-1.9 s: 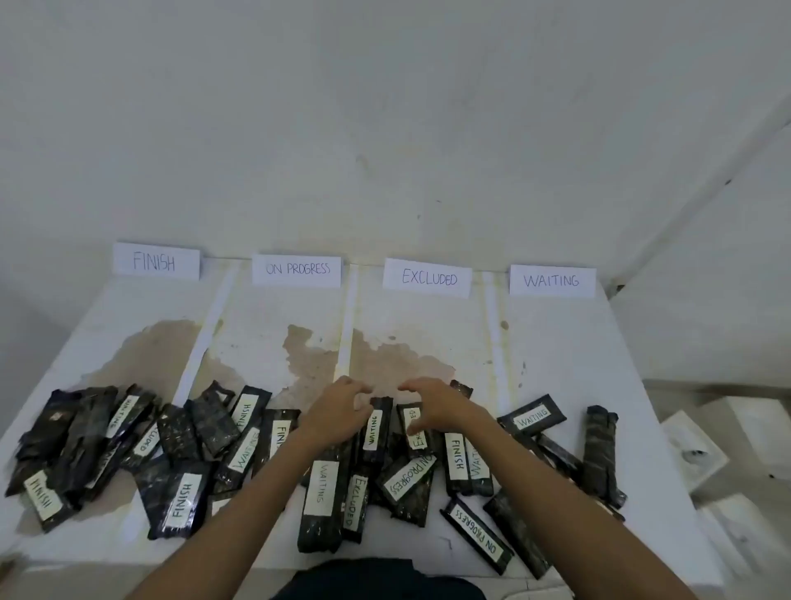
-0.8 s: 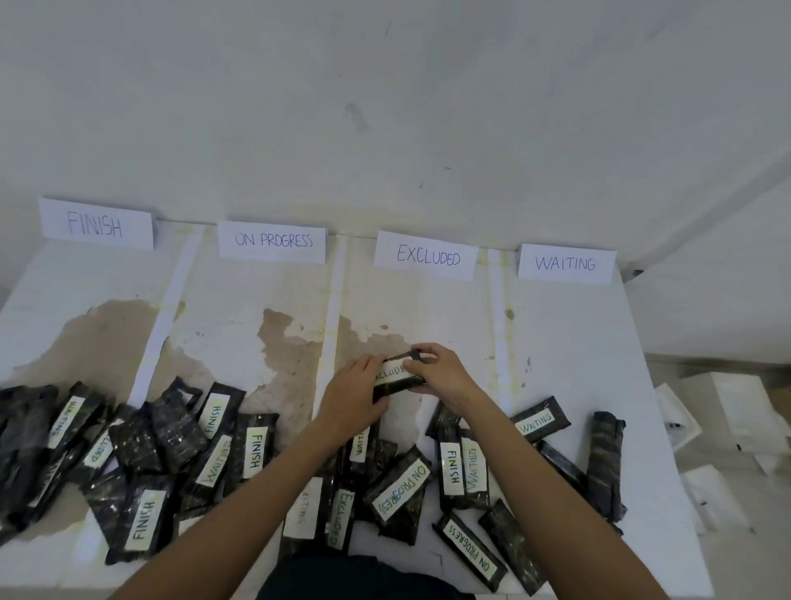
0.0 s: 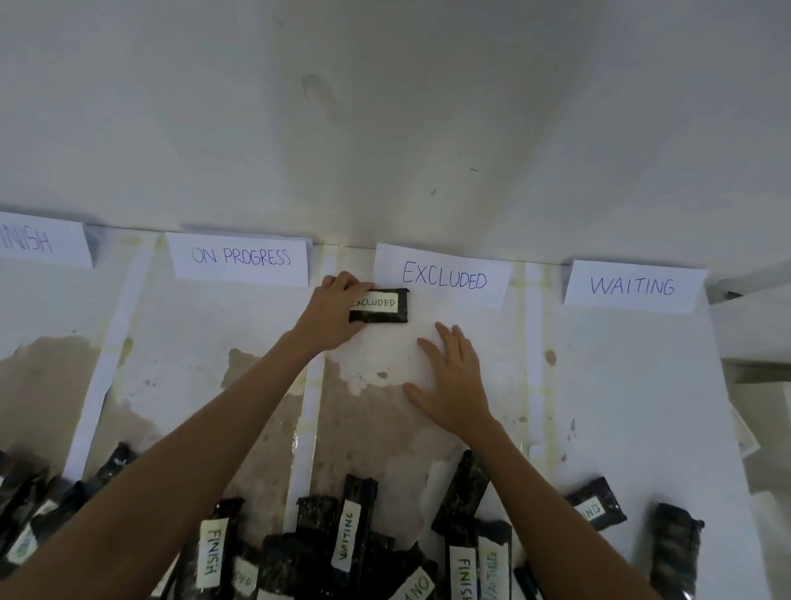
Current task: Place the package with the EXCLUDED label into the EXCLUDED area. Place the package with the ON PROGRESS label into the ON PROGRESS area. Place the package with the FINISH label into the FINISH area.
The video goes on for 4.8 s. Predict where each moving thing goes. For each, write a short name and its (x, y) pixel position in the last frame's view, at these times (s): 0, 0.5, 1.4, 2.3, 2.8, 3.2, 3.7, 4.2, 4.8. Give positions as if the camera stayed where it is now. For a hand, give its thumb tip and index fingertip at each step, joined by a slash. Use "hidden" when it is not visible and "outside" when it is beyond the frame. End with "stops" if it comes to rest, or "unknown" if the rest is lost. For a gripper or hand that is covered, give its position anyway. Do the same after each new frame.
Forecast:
black packet labeled ON PROGRESS: (462, 491) (462, 491) (464, 493) (348, 431) (271, 306) (275, 298) stops
black packet labeled FINISH: (213, 550) (213, 550) (213, 550) (213, 550) (213, 550) (213, 550) (213, 550) (210, 548) (178, 547)
left hand: (363, 323)/(368, 283) (391, 389)/(401, 368) (421, 508)/(428, 486) (293, 424)/(304, 405) (225, 338)/(221, 307) (241, 331)/(228, 296) (218, 425)/(223, 395) (208, 543)/(211, 491) (143, 541)/(149, 516)
right hand: (406, 381)/(422, 346) (453, 397)/(456, 374) (475, 487)/(480, 454) (373, 466)/(371, 417) (287, 323)/(294, 296) (291, 311)/(294, 285) (270, 415)/(259, 394) (208, 551)/(231, 506) (181, 584)/(184, 509)

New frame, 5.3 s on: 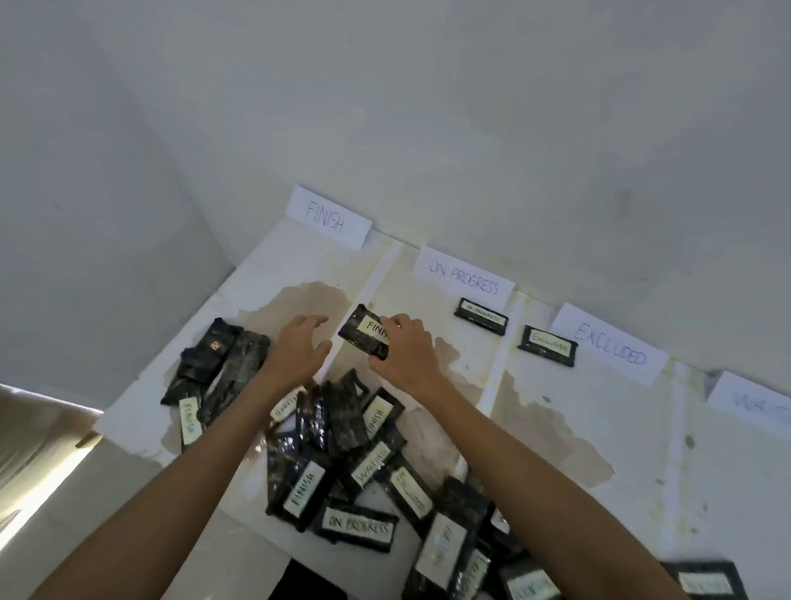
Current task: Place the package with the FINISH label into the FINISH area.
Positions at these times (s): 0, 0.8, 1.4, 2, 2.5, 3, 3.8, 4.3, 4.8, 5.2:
black packet labeled FINISH: (370, 332) (338, 259) (344, 264) stops
black packet labeled FINISH: (377, 414) (377, 414) (377, 414) (375, 410) (359, 375) (280, 291) (298, 246) stops
black packet labeled WAITING: (268, 369) (268, 369) (268, 369) (268, 369) (268, 369) (268, 369) (268, 369) (268, 369) (268, 378) (306, 369)
left hand: (328, 340)/(325, 315) (315, 275)/(311, 250) (328, 317)/(331, 299) (344, 403)/(355, 378) (357, 400)/(362, 350) (274, 316)/(285, 281) (291, 258)/(307, 234) (275, 292)/(290, 276) (252, 358)/(265, 335) (284, 383)/(286, 372)
right hand: (371, 354)/(383, 319) (337, 273)/(344, 251) (356, 334)/(354, 318) (367, 419)/(389, 398) (366, 366)/(376, 366) (314, 294)/(320, 297) (313, 310)/(320, 297) (289, 340)/(283, 318) (285, 389)/(284, 351) (293, 397)/(326, 376)

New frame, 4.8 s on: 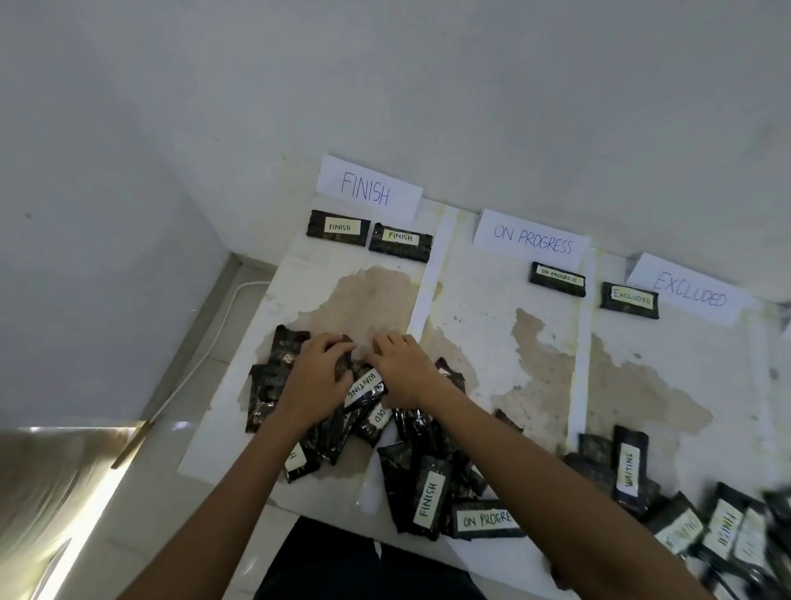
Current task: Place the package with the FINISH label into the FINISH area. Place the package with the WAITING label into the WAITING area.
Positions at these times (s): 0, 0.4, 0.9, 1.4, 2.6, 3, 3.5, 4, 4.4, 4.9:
black packet labeled WAITING: (362, 387) (419, 375) (480, 426) (530, 415) (790, 381) (776, 355) outside stops
left hand: (346, 371)/(351, 342) (406, 398)/(396, 383) (483, 428)/(496, 400) (533, 418)/(541, 406) (753, 373)/(759, 351) (750, 364)/(755, 341) (759, 387)/(763, 364) (742, 442)/(746, 415) (777, 405)/(782, 375) outside/(771, 336)
right hand: (383, 396)/(370, 354) (421, 412)/(441, 380) (513, 421)/(514, 387) (550, 448)/(548, 380) outside outside outside outside outside outside

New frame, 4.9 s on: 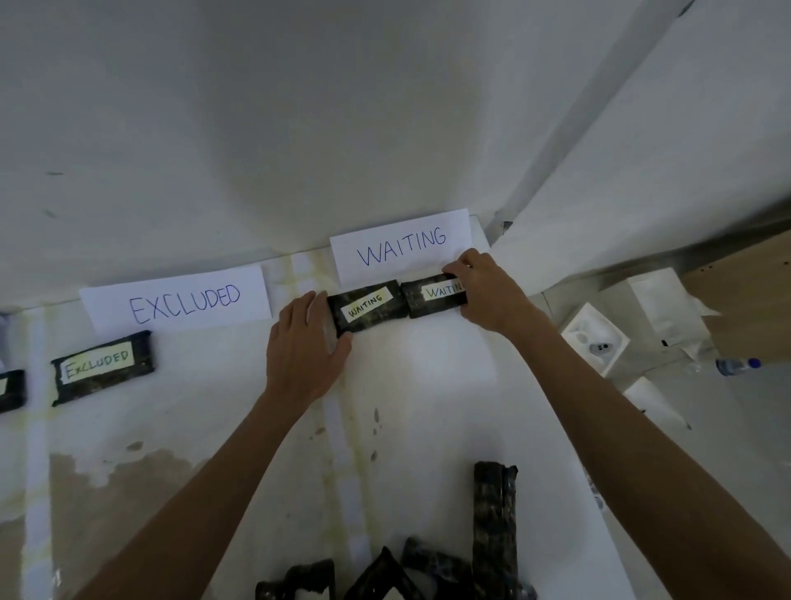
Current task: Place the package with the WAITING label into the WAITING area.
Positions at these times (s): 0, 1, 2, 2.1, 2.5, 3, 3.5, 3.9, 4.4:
black roll labeled WAITING: (494, 529) (494, 549) (448, 543) (433, 530) (406, 551) (415, 420) (475, 327) (468, 329) (477, 326)
left hand: (348, 332)/(322, 299) (346, 476)/(343, 424) (414, 571)/(432, 563) (405, 567)/(415, 546) (358, 483)/(364, 460) (357, 411)/(357, 398) (398, 371)/(404, 331) (389, 382)/(397, 341) (348, 484)/(354, 434)
right hand: (464, 304)/(450, 270) (464, 476)/(504, 436) (453, 518)/(454, 484) (435, 512)/(443, 466) (380, 538)/(385, 479) (438, 446)/(426, 398) (502, 338)/(483, 307) (497, 342)/(475, 306) (440, 482)/(422, 444)

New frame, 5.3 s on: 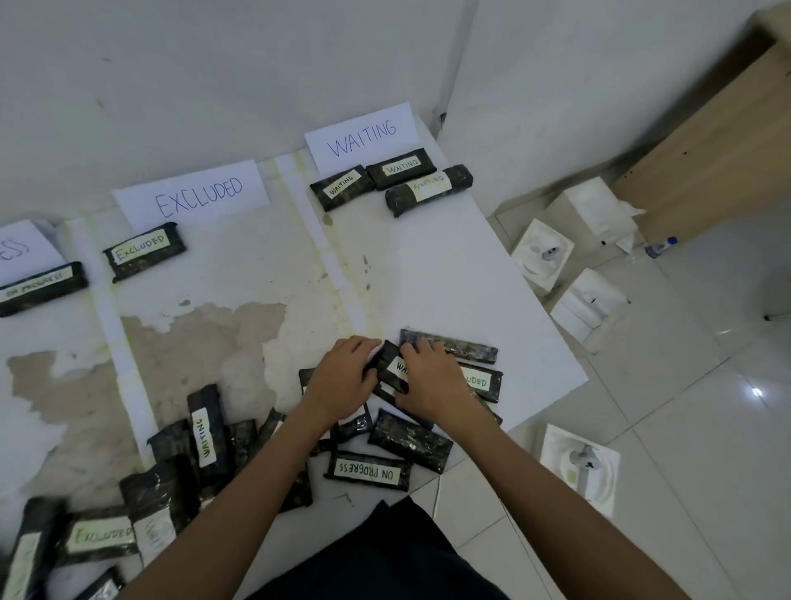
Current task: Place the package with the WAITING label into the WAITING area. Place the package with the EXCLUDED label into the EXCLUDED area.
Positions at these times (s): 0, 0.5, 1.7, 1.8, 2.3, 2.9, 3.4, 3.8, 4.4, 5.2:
wide black packet labeled WAITING: (397, 369) (380, 270) (347, 220) (346, 218) (353, 215) stops
slim black packet labeled EXCLUDED: (449, 346) (449, 346) (449, 346) (449, 346) (435, 345) (329, 331) (246, 332) (216, 357) (215, 299) (226, 216)
left hand: (373, 366)/(377, 341) (335, 276)/(321, 245) (320, 244)/(305, 214) (318, 249)/(304, 220) (325, 324)/(317, 295) (295, 369)/(292, 338) (213, 371)/(213, 337) (174, 342)/(170, 289) (183, 331)/(191, 298) (179, 250)/(171, 220)
right hand: (396, 388)/(405, 350) (394, 282)/(375, 247) (368, 223)/(340, 200) (369, 224)/(342, 201) (407, 343)/(399, 311) (353, 308)/(340, 275) (272, 326)/(255, 295) (231, 372)/(230, 363) (222, 298)/(246, 248) (256, 217)/(241, 208)

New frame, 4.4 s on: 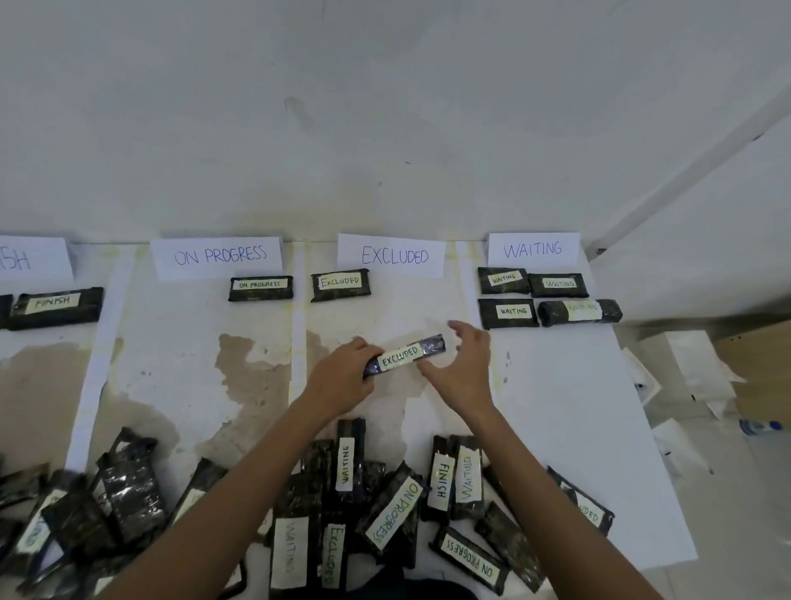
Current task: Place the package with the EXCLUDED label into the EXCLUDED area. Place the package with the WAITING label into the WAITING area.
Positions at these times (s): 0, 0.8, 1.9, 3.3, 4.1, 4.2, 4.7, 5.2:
slim black packet labeled EXCLUDED: (404, 355) (409, 280) stops
narrow black packet labeled WAITING: (349, 461) (349, 461) (347, 463) (521, 354) (522, 349) stops
black packet with pale green WAITING label: (467, 475) (467, 475) (467, 475) (467, 475) (467, 475) (467, 475) (467, 478) (469, 491)
left hand: (374, 372)/(385, 347) (369, 296)/(370, 269) (315, 434)/(319, 411) (455, 380)/(452, 347) (453, 374)/(448, 348) (455, 390)/(452, 365) (452, 442)/(451, 416) (446, 459)/(446, 435)
right hand: (418, 360)/(446, 325) (431, 289)/(422, 276) (365, 441)/(329, 429) (534, 364)/(528, 340) (519, 376)/(510, 345) (508, 407)/(496, 376) (467, 483)/(466, 436) (472, 511)/(452, 440)

